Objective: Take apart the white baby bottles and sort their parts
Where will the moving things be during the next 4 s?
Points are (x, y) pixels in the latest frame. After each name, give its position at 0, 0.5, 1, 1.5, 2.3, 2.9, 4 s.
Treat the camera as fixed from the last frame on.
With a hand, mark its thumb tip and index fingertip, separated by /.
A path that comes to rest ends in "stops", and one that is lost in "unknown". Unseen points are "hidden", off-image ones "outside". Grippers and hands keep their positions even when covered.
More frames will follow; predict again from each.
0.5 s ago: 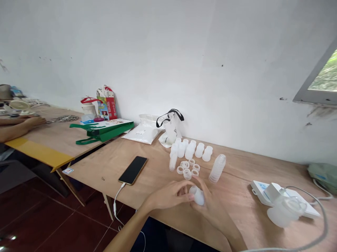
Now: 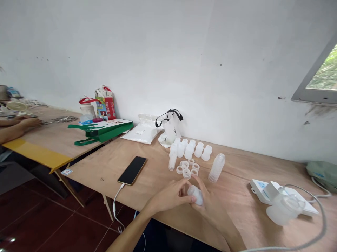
white baby bottle body: (199, 195) (198, 193) (199, 171) (198, 152) (197, 155) stops
white screw ring: (191, 190) (188, 179) (179, 179) (180, 174) (180, 171) stops
white baby bottle body: (279, 213) (279, 213) (279, 213) (279, 213) (279, 213) (275, 211) (231, 198)
clear bottle cap: (294, 204) (294, 204) (294, 204) (294, 204) (286, 197) (282, 194) (224, 189)
left hand: (197, 200)/(192, 194) (193, 185)/(189, 182) (181, 185)/(182, 171) (184, 186)/(182, 185) (184, 187)/(184, 182) (184, 186)/(183, 180) (197, 194)/(197, 185)

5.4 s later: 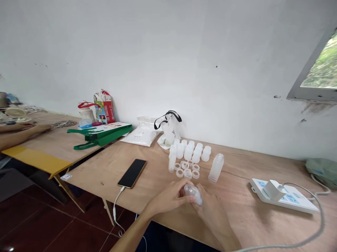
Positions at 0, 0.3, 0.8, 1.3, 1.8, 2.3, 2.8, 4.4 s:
white baby bottle body: (196, 197) (197, 196) (199, 195) (215, 187) (218, 188) (203, 195) (201, 200) (200, 197)
clear bottle cap: (189, 189) (189, 188) (189, 185) (186, 147) (206, 176) (193, 189) (191, 188) (190, 187)
left hand: (198, 199)/(195, 193) (198, 195)/(194, 192) (195, 185)/(192, 191) (194, 146)/(187, 151) (214, 181)/(210, 175) (198, 192)/(200, 186) (196, 193)/(198, 191) (194, 200)/(194, 181)
right hand: (192, 196)/(195, 197) (192, 194)/(195, 197) (192, 192)/(191, 193) (205, 182)/(208, 187) (209, 184)/(210, 177) (194, 192)/(194, 181) (189, 200)/(189, 187) (189, 196)/(191, 180)

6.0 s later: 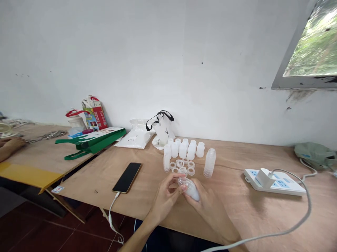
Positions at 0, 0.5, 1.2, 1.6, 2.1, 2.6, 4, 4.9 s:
white baby bottle body: hidden (190, 192) (188, 204) (202, 188) (232, 185) (236, 187) (187, 198) (194, 195)
clear bottle cap: (183, 182) (180, 182) (153, 172) (157, 165) (205, 146) (211, 150) stops
clear bottle nipple: hidden hidden (177, 193) (195, 179) (231, 165) (236, 165) (181, 185) (163, 149)
white screw ring: hidden hidden (182, 198) (198, 182) (232, 171) (236, 171) (184, 191) (190, 191)
left hand: (187, 186)/(186, 179) (183, 182)/(182, 178) (156, 163)/(151, 175) (160, 166)/(155, 161) (208, 149)/(210, 142) (213, 157)/(211, 143) (180, 184)/(183, 188) (166, 149)/(167, 150)

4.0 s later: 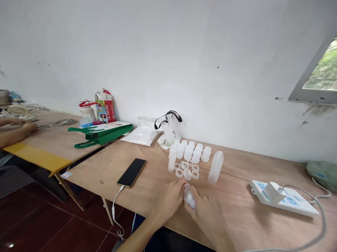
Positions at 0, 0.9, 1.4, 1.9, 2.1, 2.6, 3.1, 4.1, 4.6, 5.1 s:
white baby bottle body: (191, 201) (198, 199) (198, 199) (199, 199) (198, 199) (199, 199) (200, 199) (199, 198) (199, 198) (196, 199)
clear bottle nipple: (186, 188) (171, 149) (173, 151) (173, 150) (173, 152) (173, 152) (173, 152) stops
white screw ring: (187, 194) (195, 194) (195, 194) (196, 194) (195, 194) (196, 194) (196, 194) (194, 192) (193, 192) (191, 194)
left hand: (185, 186)/(187, 191) (174, 149)/(174, 150) (174, 151)/(176, 152) (174, 152)/(175, 151) (174, 153)/(174, 153) (174, 153)/(176, 153) (174, 154)/(176, 154) (199, 202)/(202, 186) (197, 201)/(196, 187) (199, 207)/(197, 194)

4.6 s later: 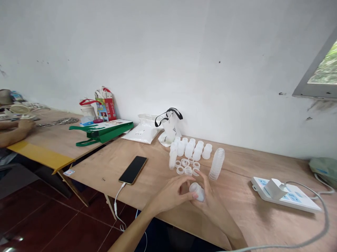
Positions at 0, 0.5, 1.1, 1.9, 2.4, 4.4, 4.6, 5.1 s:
white baby bottle body: (200, 194) (197, 196) (203, 186) (203, 158) hidden (205, 156) stops
white screw ring: (194, 188) (192, 190) (180, 176) (183, 178) stops
left hand: (198, 198)/(197, 183) (201, 203)/(198, 190) (181, 182)/(183, 169) (184, 185)/(180, 190) stops
right hand: (192, 194)/(195, 172) (191, 197)/(191, 175) (200, 186)/(201, 180) (205, 157)/(204, 151) (232, 149)/(237, 146) unknown

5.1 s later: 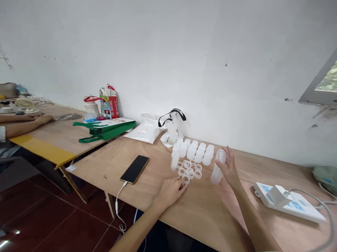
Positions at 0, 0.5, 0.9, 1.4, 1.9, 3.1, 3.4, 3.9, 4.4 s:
white screw ring: (186, 180) (187, 178) (189, 177) (189, 177) (191, 177) (188, 169) stops
left hand: (186, 186)/(181, 191) (186, 186)/(184, 186) (186, 186)/(185, 184) (186, 186)/(186, 181) (187, 187)/(189, 183) (190, 181)/(190, 175) (188, 177)/(186, 178) (192, 183)/(184, 189) (191, 190)/(184, 198)
right hand: (217, 160)/(226, 147) (216, 163)/(229, 153) (217, 164)/(231, 155) (213, 165)/(225, 156) unknown

